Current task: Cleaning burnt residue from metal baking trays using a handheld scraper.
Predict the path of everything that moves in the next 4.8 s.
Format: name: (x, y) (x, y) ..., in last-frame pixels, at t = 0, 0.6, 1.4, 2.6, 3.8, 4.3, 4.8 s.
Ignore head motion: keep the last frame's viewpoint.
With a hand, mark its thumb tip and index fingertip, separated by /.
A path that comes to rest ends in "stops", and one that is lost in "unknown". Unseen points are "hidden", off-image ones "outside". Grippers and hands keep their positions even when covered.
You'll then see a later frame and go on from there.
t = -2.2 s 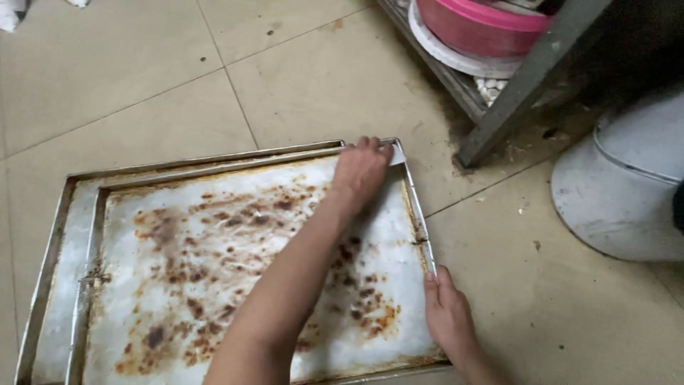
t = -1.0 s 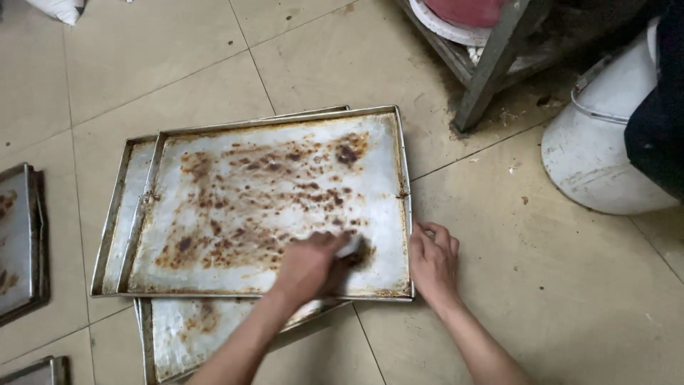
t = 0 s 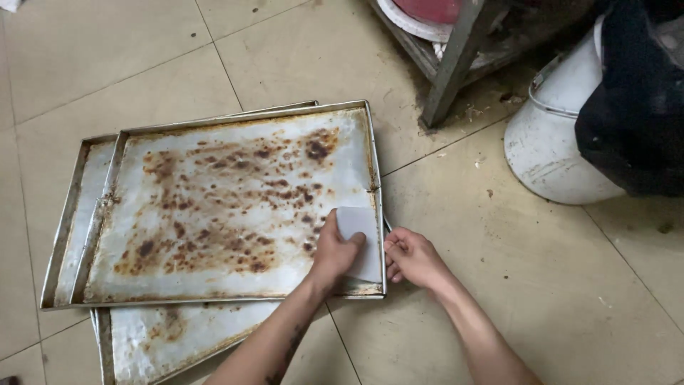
white plastic scraper: (358, 243) (445, 112) (632, 19) (124, 219) outside outside outside
metal baking tray with dense burnt spots: (235, 205) (235, 175) (235, 175) (240, 200) (200, 178) (24, 203) outside
left hand: (362, 234)/(352, 214) (432, 102)/(438, 95) (571, 45)/(656, 21) (115, 224)/(101, 210) outside outside outside
right hand: (386, 243)/(386, 249) (376, 234)/(367, 238) outside/(664, 124) (366, 202)/(369, 207) (333, 167)/(334, 158) (59, 178)/(65, 182) outside

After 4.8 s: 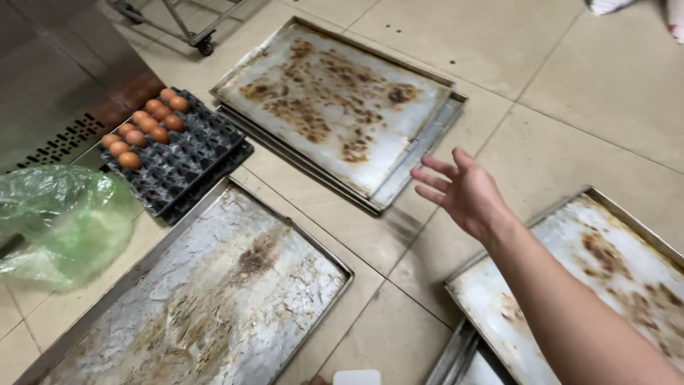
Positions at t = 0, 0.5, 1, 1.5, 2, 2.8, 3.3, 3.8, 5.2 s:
white plastic scraper: (357, 379) (340, 377) (330, 371) (346, 360) (434, 317) (458, 315) outside outside (579, 283)
metal baking tray with dark burnt streak: (588, 294) (588, 294) (584, 345) (638, 375) outside outside outside outside outside
left hand: (354, 379)/(335, 371) (343, 367)/(316, 361) (336, 363)/(302, 358) (349, 348)/(332, 342) (442, 313)/(432, 290) (468, 312)/(453, 289) outside outside (576, 290)/(569, 288)
right hand: (460, 147)/(431, 152) outside outside outside outside outside outside outside outside

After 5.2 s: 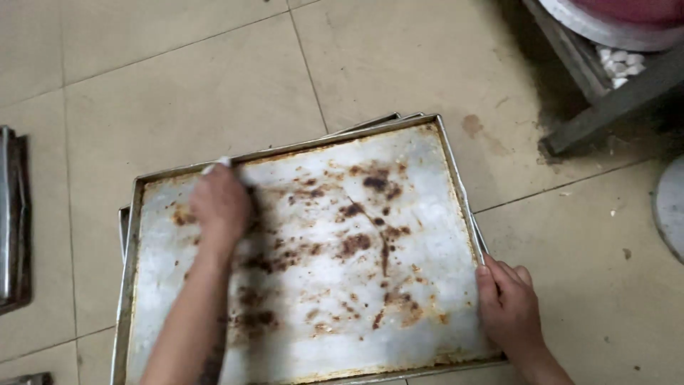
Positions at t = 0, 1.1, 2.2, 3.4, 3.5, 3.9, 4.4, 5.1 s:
white plastic scraper: (222, 171) (442, 250) (327, 324) (402, 315) (434, 318) (422, 302) (631, 286) outside
metal baking tray with dark burnt streak: (302, 257) (349, 306) (313, 340) (299, 345) (301, 342) (312, 341) (347, 359) (347, 359)
left hand: (224, 179)/(223, 181) (427, 255)/(454, 241) (334, 318)/(308, 283) (406, 312)/(387, 277) (438, 316)/(420, 288) (425, 294)/(414, 267) (629, 280)/(624, 236) outside
right hand: (483, 269)/(484, 257) (488, 281)/(479, 263) (456, 327)/(441, 301) (456, 331)/(450, 296) (458, 332)/(450, 296) (459, 330)/(452, 293) outside outside

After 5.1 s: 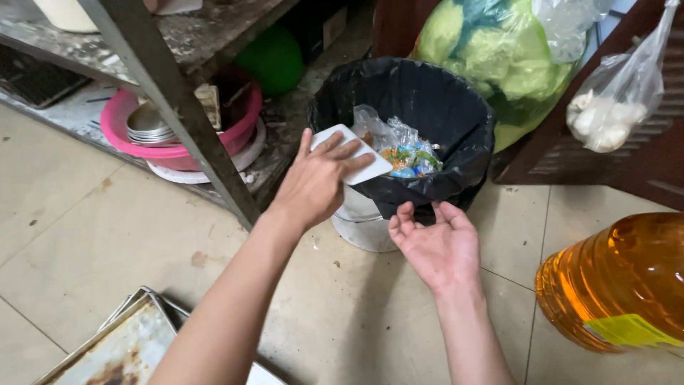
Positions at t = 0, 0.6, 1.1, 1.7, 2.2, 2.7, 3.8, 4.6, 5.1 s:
white plastic scraper: (351, 155) (383, 232) outside outside hidden hidden outside outside outside
metal baking tray with dark burnt streak: (123, 358) (123, 358) outside outside hidden outside stops
lightly stained metal baking tray: (262, 375) (262, 375) (262, 375) (262, 375) (262, 375) (262, 375) outside outside outside
left hand: (331, 180)/(370, 157) (341, 254)/(389, 227) outside outside unknown
right hand: (442, 203)/(435, 201) (334, 273)/(321, 272) outside/(239, 376) outside outside outside (242, 374)/(240, 349) (238, 368)/(244, 347) (239, 365)/(244, 348)

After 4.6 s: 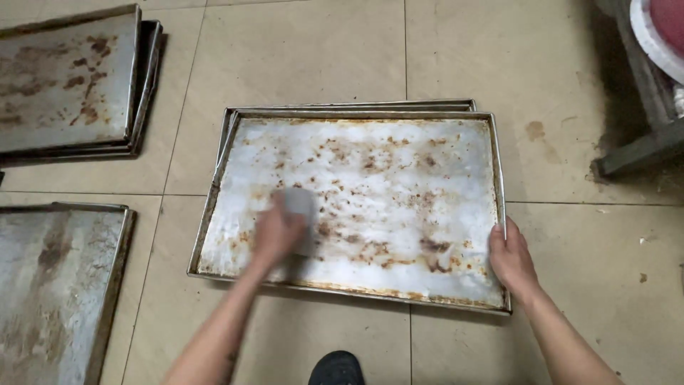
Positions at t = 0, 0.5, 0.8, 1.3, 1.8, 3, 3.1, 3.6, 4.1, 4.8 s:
white plastic scraper: (296, 217) (250, 205) (224, 198) (432, 185) (339, 141) (335, 125) (266, 114) (466, 125) (481, 271) (397, 260)
lightly stained metal baking tray: (356, 205) (355, 202) (364, 196) (356, 202) (357, 199) (370, 191) (378, 182) (393, 172) (408, 197) (408, 227)
left hand: (299, 219)/(283, 197) (438, 228)/(434, 205) (241, 191)/(223, 178) (420, 193)/(419, 182) (338, 139)/(329, 146) (327, 132)/(330, 116) (275, 127)/(271, 118) (450, 131)/(451, 124) (467, 268)/(488, 258) (387, 276)/(394, 252)
right hand: (501, 227)/(507, 215) (504, 226)/(504, 215) (511, 226)/(512, 216) (508, 228)/(506, 220) (510, 228)/(509, 222) (504, 230)/(504, 221) (502, 229)/(502, 220) (501, 226)/(498, 217) (514, 231)/(496, 222) (491, 272)/(492, 268)

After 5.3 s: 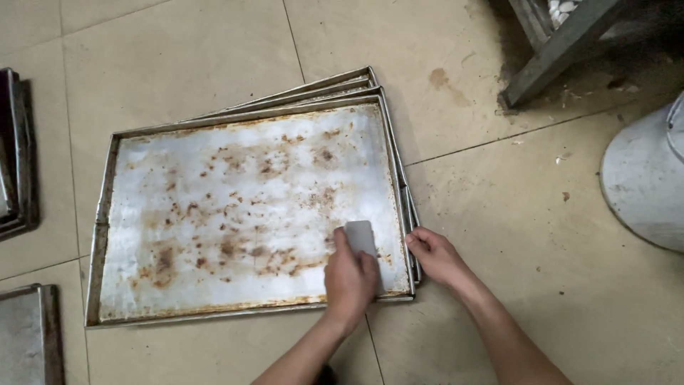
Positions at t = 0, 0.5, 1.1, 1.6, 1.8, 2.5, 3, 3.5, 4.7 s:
white plastic scraper: (361, 255) (388, 253) (572, 156) outside outside outside (204, 170) (361, 244) hidden
lightly stained metal baking tray: (253, 211) (263, 221) (293, 220) (293, 220) (293, 220) (293, 220) (276, 233) (236, 260) outside
left hand: (363, 254)/(338, 228) (389, 247)/(380, 224) (568, 148)/(573, 119) outside outside outside (204, 188)/(191, 157) (341, 251)/(335, 241) unknown
right hand: (406, 238)/(407, 248) (411, 238)/(409, 247) (418, 230)/(407, 234) outside outside (632, 164)/(613, 156) (392, 203)/(406, 196) (414, 207)/(412, 213) outside/(12, 143)

